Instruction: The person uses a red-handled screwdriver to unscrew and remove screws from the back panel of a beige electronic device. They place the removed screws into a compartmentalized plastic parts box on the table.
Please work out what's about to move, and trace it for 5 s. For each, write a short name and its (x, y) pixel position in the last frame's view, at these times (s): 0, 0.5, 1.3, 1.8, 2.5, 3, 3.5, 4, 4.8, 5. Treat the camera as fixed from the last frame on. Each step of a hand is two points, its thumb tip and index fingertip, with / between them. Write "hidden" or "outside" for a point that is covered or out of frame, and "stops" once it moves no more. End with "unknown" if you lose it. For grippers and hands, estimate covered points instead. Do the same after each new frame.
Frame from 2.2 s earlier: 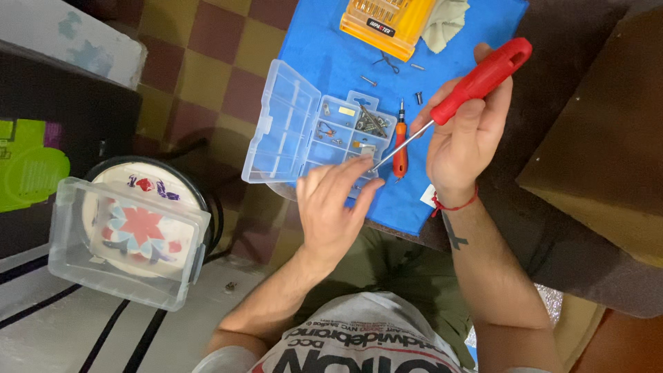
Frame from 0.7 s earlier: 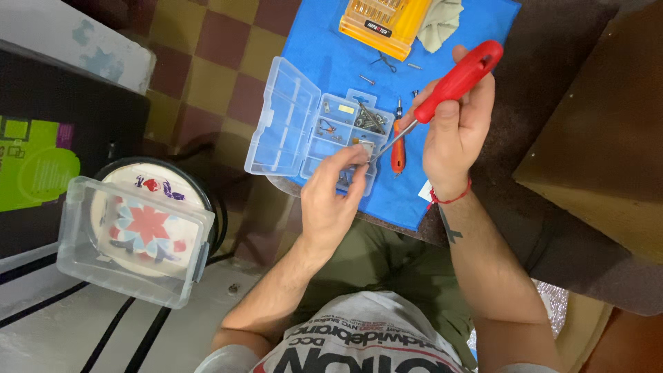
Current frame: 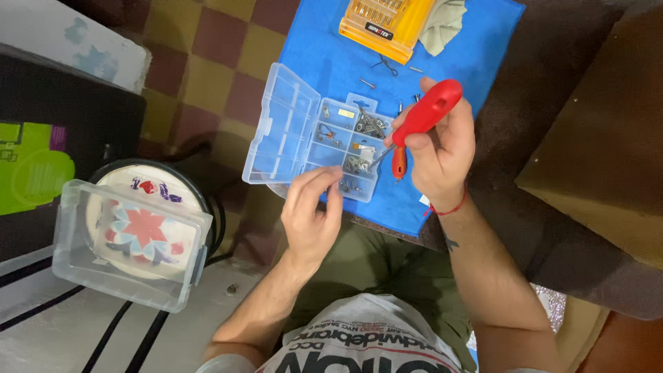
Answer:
red-handled screwdriver: (414, 122) (418, 135) (449, 106) (451, 107) (406, 124) (406, 127) (450, 89) (455, 90) (449, 99) (448, 99)
left hand: (335, 181)/(340, 172) (332, 180)/(339, 174) (359, 170)/(364, 159) (355, 167)/(354, 158) (339, 163)/(347, 158) (340, 163)/(347, 157) (351, 168)/(356, 150) (352, 170)/(354, 156) (336, 172)/(348, 160) (342, 168)/(349, 161)
right hand: (411, 139)/(425, 85) (410, 157)/(430, 101) (459, 114)/(471, 66) (460, 117)/(474, 67) (398, 141)/(417, 91) (401, 144)/(416, 95) (462, 87)/(472, 54) (466, 89)/(480, 56) (459, 96)/(476, 61) (459, 98)/(476, 62)

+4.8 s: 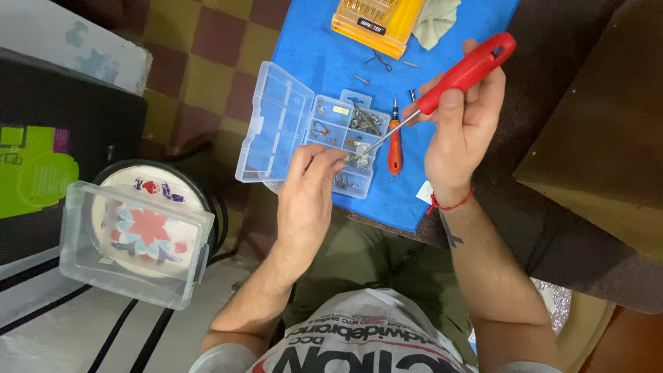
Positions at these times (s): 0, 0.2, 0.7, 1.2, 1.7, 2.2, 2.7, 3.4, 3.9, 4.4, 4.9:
red-handled screwdriver: (443, 90) (443, 91) (437, 96) (415, 125) (461, 216) (580, 326) outside outside outside outside (615, 349)
small metal screw: hidden hidden (344, 160) (334, 178) (394, 211) (456, 246) (527, 297) (597, 314) (652, 301) outside (636, 265)
left hand: (332, 166)/(345, 154) (339, 163)/(345, 155) (338, 163)/(342, 143) (334, 182)/(321, 174) (353, 216)/(354, 217) (443, 249)/(453, 247) (522, 296)/(528, 291) (595, 313)/(598, 311) (659, 303)/(649, 295) outside (632, 273)/(622, 264)
right hand: (454, 87)/(471, 51) (453, 89)/(470, 52) (444, 102)/(466, 55) (413, 135)/(442, 85) (455, 227)/(496, 187) (608, 356)/(639, 333) outside outside outside outside (598, 362)/(617, 345)

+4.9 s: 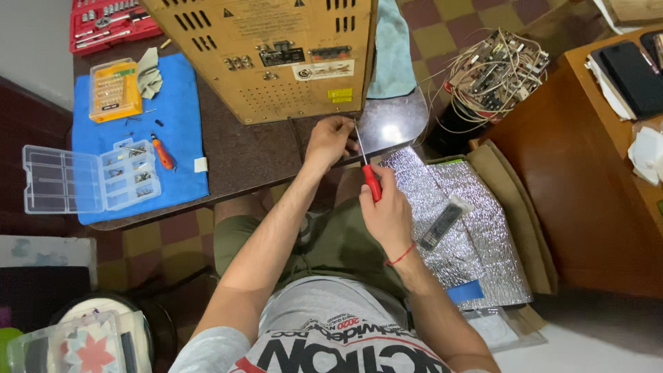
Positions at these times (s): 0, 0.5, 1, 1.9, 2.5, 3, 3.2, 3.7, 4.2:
red-handled screwdriver: (368, 171) (368, 160) (364, 157) (367, 156) (365, 157) (366, 154) stops
left hand: (351, 124)/(355, 125) (354, 114)/(354, 114) (350, 118)/(350, 124) (361, 120)/(363, 136) (363, 120)/(364, 133) (367, 123)/(363, 132) (362, 125)/(365, 133) (364, 121)/(364, 133) (368, 123)/(365, 133)
right hand: (366, 188)/(371, 169) (365, 174)/(370, 154) (360, 170)/(367, 150) (366, 164)/(366, 162) (366, 164)/(368, 162) (361, 163)/(371, 156) (376, 157)/(369, 159) (363, 164)/(371, 160) (357, 163)/(371, 154)

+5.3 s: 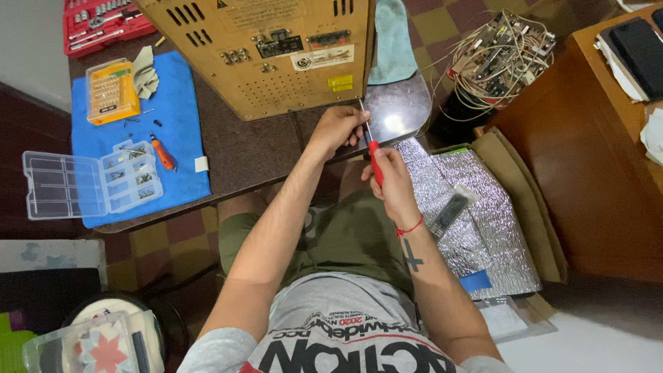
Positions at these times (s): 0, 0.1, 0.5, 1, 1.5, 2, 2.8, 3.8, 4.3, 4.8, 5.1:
red-handled screwdriver: (374, 148) (375, 148) (381, 149) (383, 148) (388, 148) (381, 146) (385, 139) (385, 138) (385, 138) (386, 130) (388, 126)
left hand: (367, 116)/(367, 123) (367, 115)/(368, 123) (350, 102)/(353, 98) (347, 104)/(355, 100) (347, 111)/(356, 103) (342, 104)/(339, 99) (354, 63)/(353, 54) (351, 62)/(350, 57) (352, 57)/(350, 56) (351, 62)/(350, 55) (352, 65)/(352, 51)
right hand: (379, 150)/(373, 154) (380, 151)/(375, 154) (384, 155)/(383, 153) (385, 155)/(383, 152) (389, 155)/(387, 152) (382, 154)/(381, 148) (384, 148)/(385, 145) (384, 147)/(386, 144) (386, 147)/(386, 144) (381, 143)/(391, 128) (385, 140)/(394, 123)

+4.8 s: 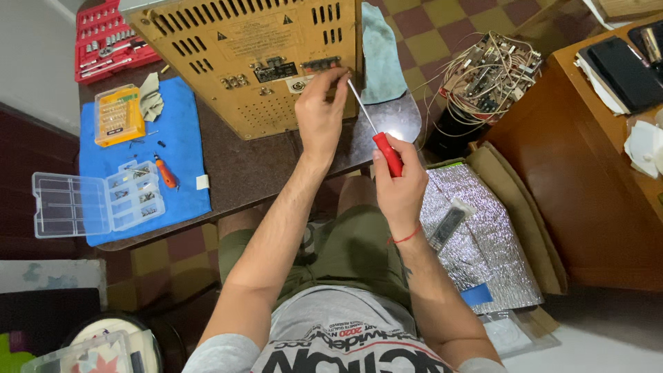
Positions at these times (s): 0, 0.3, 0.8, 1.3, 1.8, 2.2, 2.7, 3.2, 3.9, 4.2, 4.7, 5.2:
left hand: (347, 79)/(346, 72) (348, 81)/(348, 68) (347, 80)/(348, 70) (347, 80)/(350, 68) (346, 81)/(349, 68) (346, 81)/(349, 68) (347, 81)/(349, 68) (346, 81)/(348, 74) (352, 82)/(358, 74) (348, 81)/(358, 74) (352, 78)/(359, 73) (355, 82)/(366, 73)

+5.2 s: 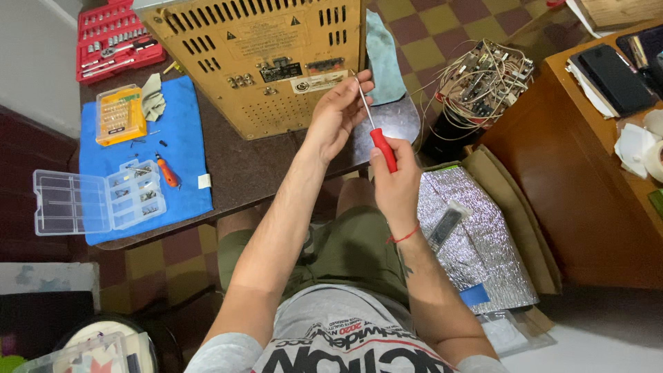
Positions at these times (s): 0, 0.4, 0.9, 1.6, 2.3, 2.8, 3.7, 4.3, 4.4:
red-handled screwdriver: (377, 136) (375, 136) (373, 138) (375, 137) (379, 135) (374, 136) (382, 142) (358, 144) (348, 147)
small metal screw: (353, 73) (353, 73) (351, 72) (352, 72) (351, 73) (350, 73) (351, 76) (324, 105) (315, 109)
left hand: (355, 82)/(366, 75) (355, 83)/(364, 74) (350, 80)/(359, 75) (352, 79)/(359, 74) (355, 83)/(362, 79) (356, 81)/(358, 81) (347, 78)/(356, 76) (327, 108)/(321, 100) (316, 113)/(307, 104)
right hand: (376, 150)/(380, 142) (382, 146)/(372, 143) (362, 154)/(380, 135) (364, 152)/(381, 134) (364, 150)/(381, 128) (381, 143)/(367, 138) (380, 151)/(378, 143) (358, 156)/(358, 140) (351, 159)/(348, 143)

